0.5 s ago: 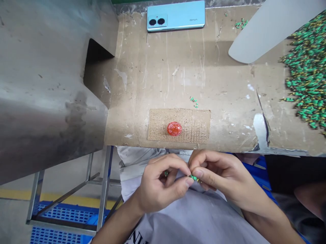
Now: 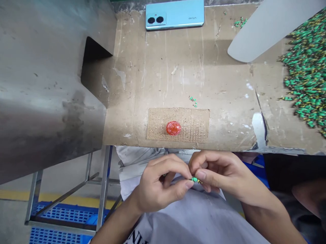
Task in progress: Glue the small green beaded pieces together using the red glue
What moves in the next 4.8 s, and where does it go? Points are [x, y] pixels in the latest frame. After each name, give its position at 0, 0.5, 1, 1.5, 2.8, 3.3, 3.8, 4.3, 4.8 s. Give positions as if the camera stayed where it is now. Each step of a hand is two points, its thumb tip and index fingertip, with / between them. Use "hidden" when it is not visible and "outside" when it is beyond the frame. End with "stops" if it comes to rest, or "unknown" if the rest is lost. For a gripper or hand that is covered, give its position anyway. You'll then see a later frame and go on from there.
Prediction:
green and gold beaded piece: [196, 180] [202, 191] [200, 188] [201, 189] [193, 179] [192, 178] [193, 172] [200, 166] hidden
left hand: [196, 183]/[191, 181] [206, 198]/[197, 190] [201, 193]/[196, 187] [201, 191]/[195, 186] [189, 181]/[197, 176] [183, 177]/[189, 180] [183, 173]/[191, 170] [189, 166]/[200, 161] [188, 193]/[198, 195]
right hand: [193, 174]/[192, 178] [198, 185]/[200, 188] [195, 181]/[199, 188] [195, 180]/[199, 188] [201, 185]/[191, 188] [195, 180]/[191, 182] [192, 175]/[192, 178] [203, 167]/[204, 169] [279, 128]/[251, 124]

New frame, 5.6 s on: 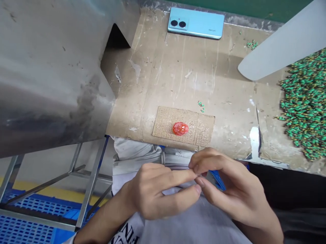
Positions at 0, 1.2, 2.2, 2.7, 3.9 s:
left hand: [187, 189]/[198, 194] [183, 206]/[189, 205] [184, 181]/[179, 181] [183, 181]/[177, 181] [146, 153]/[146, 157]
right hand: [196, 178]/[196, 180] [198, 186]/[194, 188] [187, 187]/[183, 188] [184, 185]/[185, 195] [208, 107]/[205, 109]

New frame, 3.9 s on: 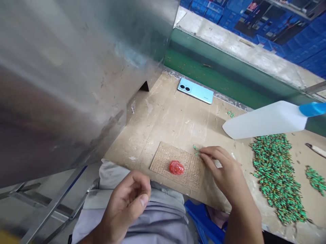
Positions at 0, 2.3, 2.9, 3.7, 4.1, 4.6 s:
tiny green beaded part: [198, 152] hidden hidden [169, 201] [188, 177] [183, 166]
left hand: [145, 191]/[143, 194] [140, 227]/[142, 225] [162, 212]/[172, 216] [167, 203]/[177, 211] [164, 189]/[171, 192] [158, 185]/[172, 178]

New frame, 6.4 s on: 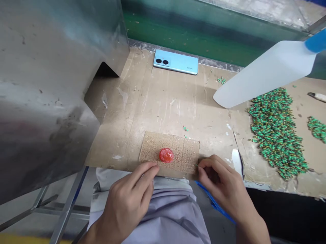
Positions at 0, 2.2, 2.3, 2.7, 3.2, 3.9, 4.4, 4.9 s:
tiny green beaded part: [197, 165] hidden hidden [171, 212] [167, 213] [167, 219] [173, 219] [170, 213]
green and gold beaded piece: hidden [159, 204] [160, 208] [168, 216] [168, 217] [169, 221] [175, 220] [170, 215]
left hand: [149, 175]/[159, 168] [164, 207]/[158, 201] [165, 211]/[160, 203] [176, 228]/[170, 213] [177, 226]/[171, 216] [179, 222]/[169, 223] [182, 235]/[176, 218] [165, 216]/[171, 218]

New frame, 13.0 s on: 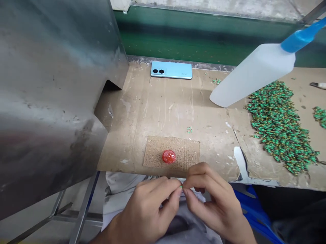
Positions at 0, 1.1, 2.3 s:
tiny green beaded part: [182, 186] [170, 160] [198, 170]
left hand: [176, 187]/[182, 199] [155, 175]/[161, 166] [186, 183]/[189, 172]
right hand: [185, 186]/[184, 192] [174, 158]/[174, 164] [203, 171]/[202, 176]

